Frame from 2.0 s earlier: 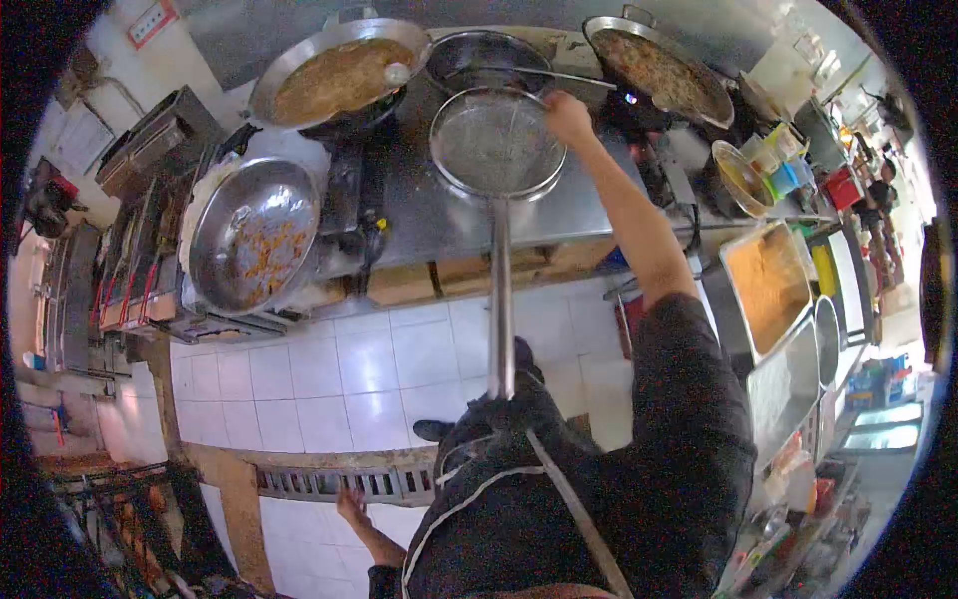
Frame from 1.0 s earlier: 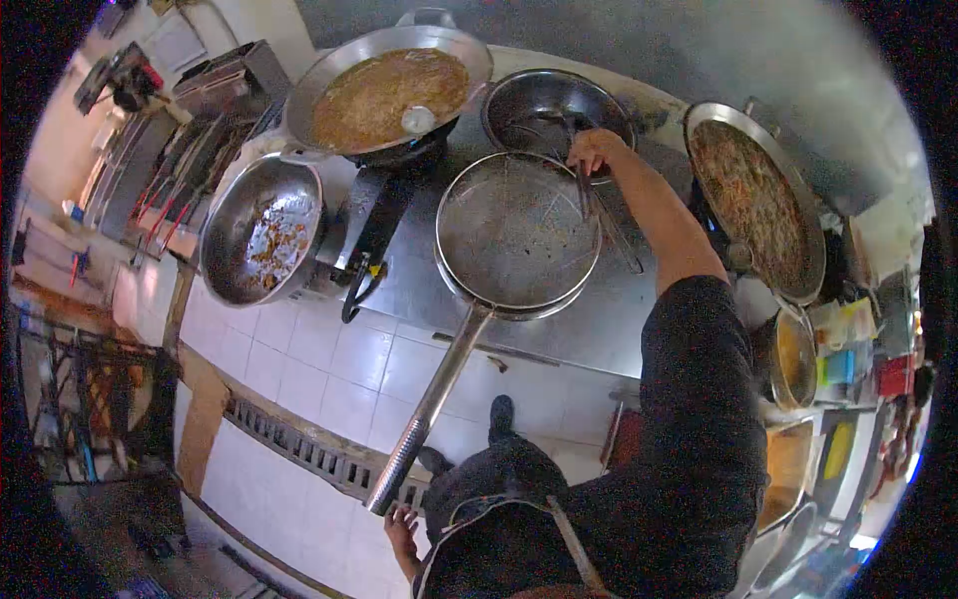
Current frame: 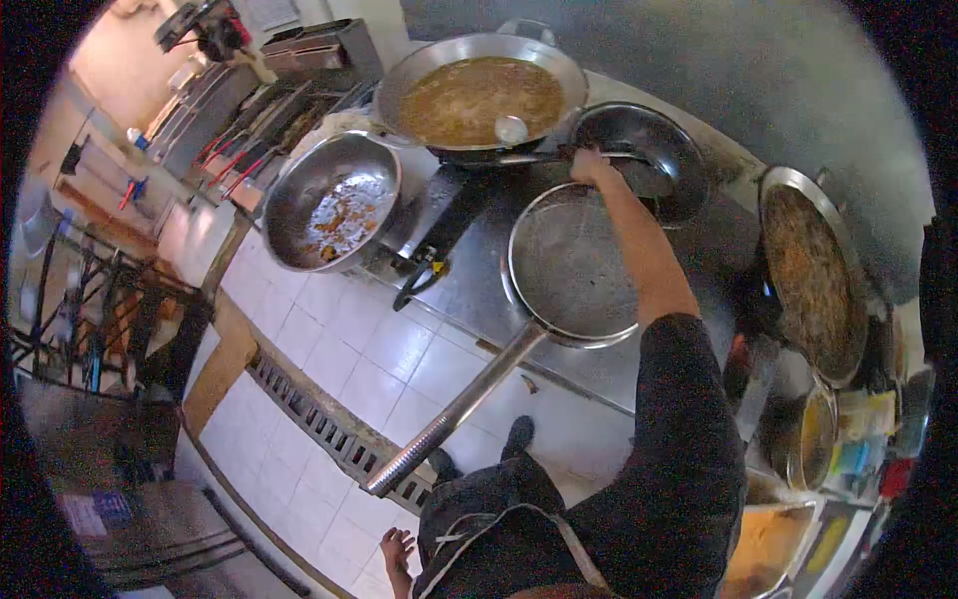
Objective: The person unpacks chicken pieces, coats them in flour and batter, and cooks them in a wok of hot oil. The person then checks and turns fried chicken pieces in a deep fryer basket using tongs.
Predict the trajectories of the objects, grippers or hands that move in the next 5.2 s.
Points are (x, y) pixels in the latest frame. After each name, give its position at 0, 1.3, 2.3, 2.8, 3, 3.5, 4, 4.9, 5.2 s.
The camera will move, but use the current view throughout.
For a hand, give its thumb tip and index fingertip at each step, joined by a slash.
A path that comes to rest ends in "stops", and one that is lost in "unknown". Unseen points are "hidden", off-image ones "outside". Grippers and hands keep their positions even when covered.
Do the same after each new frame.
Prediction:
left hand: (398, 530)/(397, 530) (393, 526)/(392, 520) (235, 425)/(237, 421) (218, 438)/(222, 440) (203, 411)/(206, 412) (166, 179)/(179, 179) (207, 133)/(212, 136) (202, 140)/(204, 145) (209, 134)/(211, 139)
right hand: (570, 169)/(569, 156) (662, 199)/(665, 193) (152, 346)/(153, 336) (162, 286)/(165, 286) (160, 278)/(162, 279) (183, 205)/(186, 205) (217, 140)/(218, 141) (203, 144)/(206, 144) (206, 140)/(209, 141)

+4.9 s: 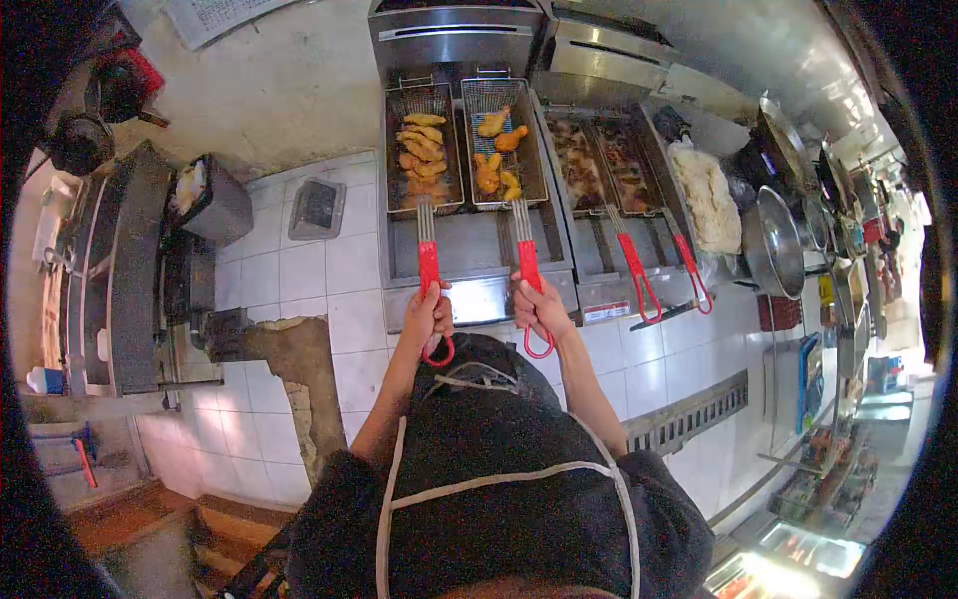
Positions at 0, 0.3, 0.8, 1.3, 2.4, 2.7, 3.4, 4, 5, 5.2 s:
long tongs with black grips: (666, 316) (666, 316) (666, 316) (666, 316) (692, 305) (793, 293) (445, 143) (435, 109) (436, 139) (434, 138)
left hand: (432, 282)/(447, 289) (433, 256)/(448, 266) (435, 248)/(448, 264) (450, 256)/(457, 276) (449, 254)/(454, 262) (442, 252)/(447, 264) (440, 296)/(442, 309) (437, 287)/(437, 298) (451, 261)/(453, 272) (461, 269)/(463, 279)
right hand: (525, 282)/(516, 279) (526, 267)/(517, 266) (532, 250)/(522, 249) (537, 255)/(526, 257) (707, 296)/(712, 286) (818, 294)/(821, 287) (492, 165)/(489, 138) (452, 106)/(457, 95) (450, 142)/(459, 130) (452, 142)/(461, 129)

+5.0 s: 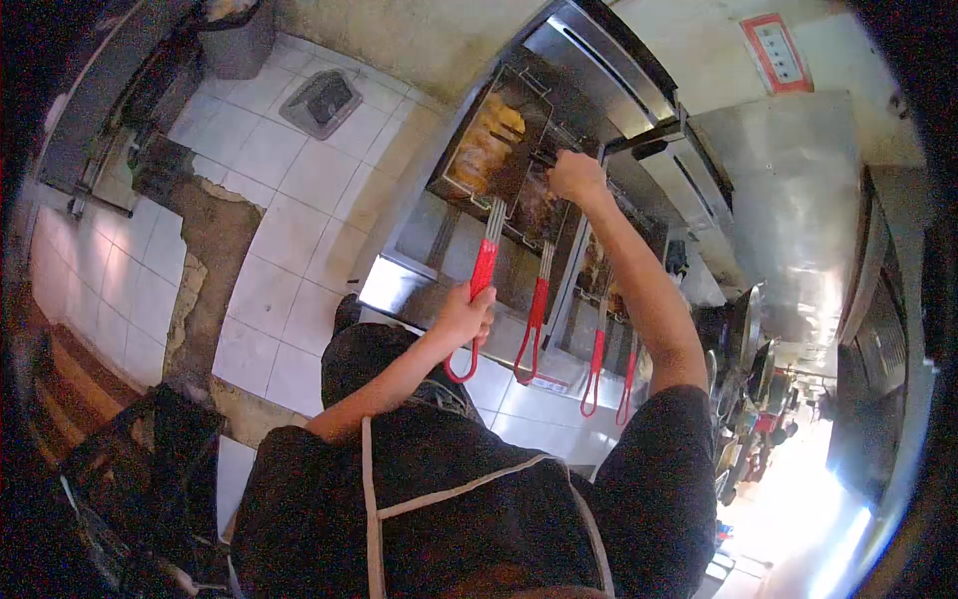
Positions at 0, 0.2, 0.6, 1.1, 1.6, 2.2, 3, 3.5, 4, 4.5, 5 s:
long tongs with black grips: (539, 157) (538, 156) (541, 168) (533, 167) (541, 162) (544, 178) (559, 196) (533, 213) (542, 214) (549, 201) (540, 227)
left hand: (494, 290)/(488, 300) (499, 304)/(492, 312) (501, 306)/(495, 315) (496, 296)/(489, 304) (493, 269)/(489, 282) (489, 291)/(485, 308) (482, 347)/(476, 360) stops
right hand: (553, 174)/(565, 168) (554, 175)/(567, 168) (560, 182)/(568, 179) (552, 182)/(556, 179) (564, 191)/(567, 194) (557, 204)/(566, 201) (573, 231)/(588, 213) (559, 241)/(555, 210) (564, 233)/(566, 219) (568, 227)/(574, 203) (576, 252)/(571, 221)

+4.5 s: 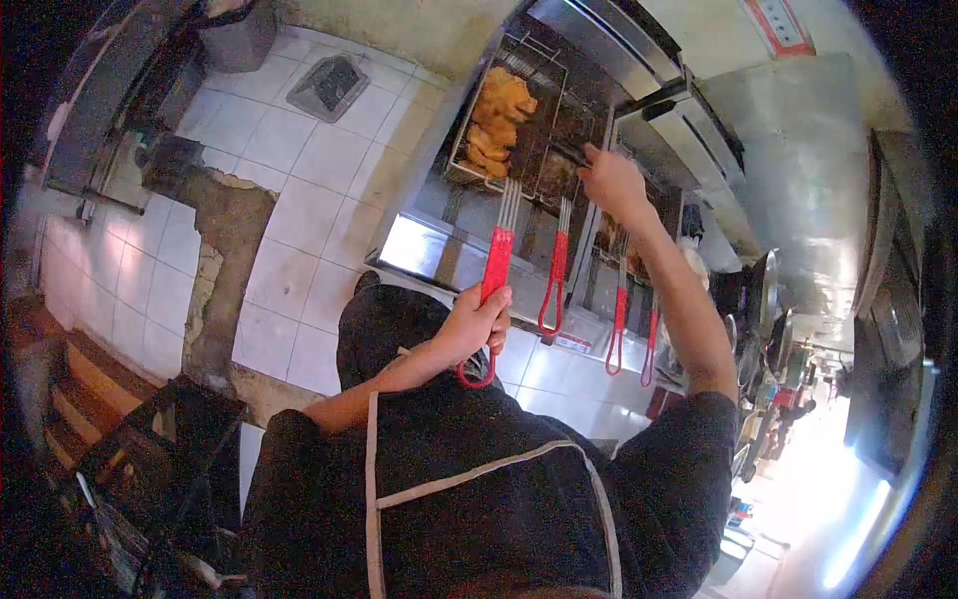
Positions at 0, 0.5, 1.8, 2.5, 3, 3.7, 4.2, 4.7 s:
red-handled fryer basket with pale golden chicken: (506, 129) (508, 129) (514, 110) (499, 122) stops
long tongs with black grips: (563, 151) (555, 179) (582, 156) (591, 221) (660, 412) (650, 394) (622, 280) (610, 208)
left hand: (508, 291)/(504, 307) (509, 290)/(505, 307) (548, 207)/(537, 222) (444, 266)/(442, 262) (313, 252)/(321, 247) (328, 248)/(330, 245) (350, 340)/(348, 338) (413, 374)/(411, 371)
right hand: (583, 175)/(588, 153) (593, 199)/(586, 169) (637, 214)/(635, 196) (640, 326)/(632, 311) (659, 458)/(673, 450) (691, 427)/(690, 419) (641, 402)/(643, 395) (529, 466)/(529, 460)

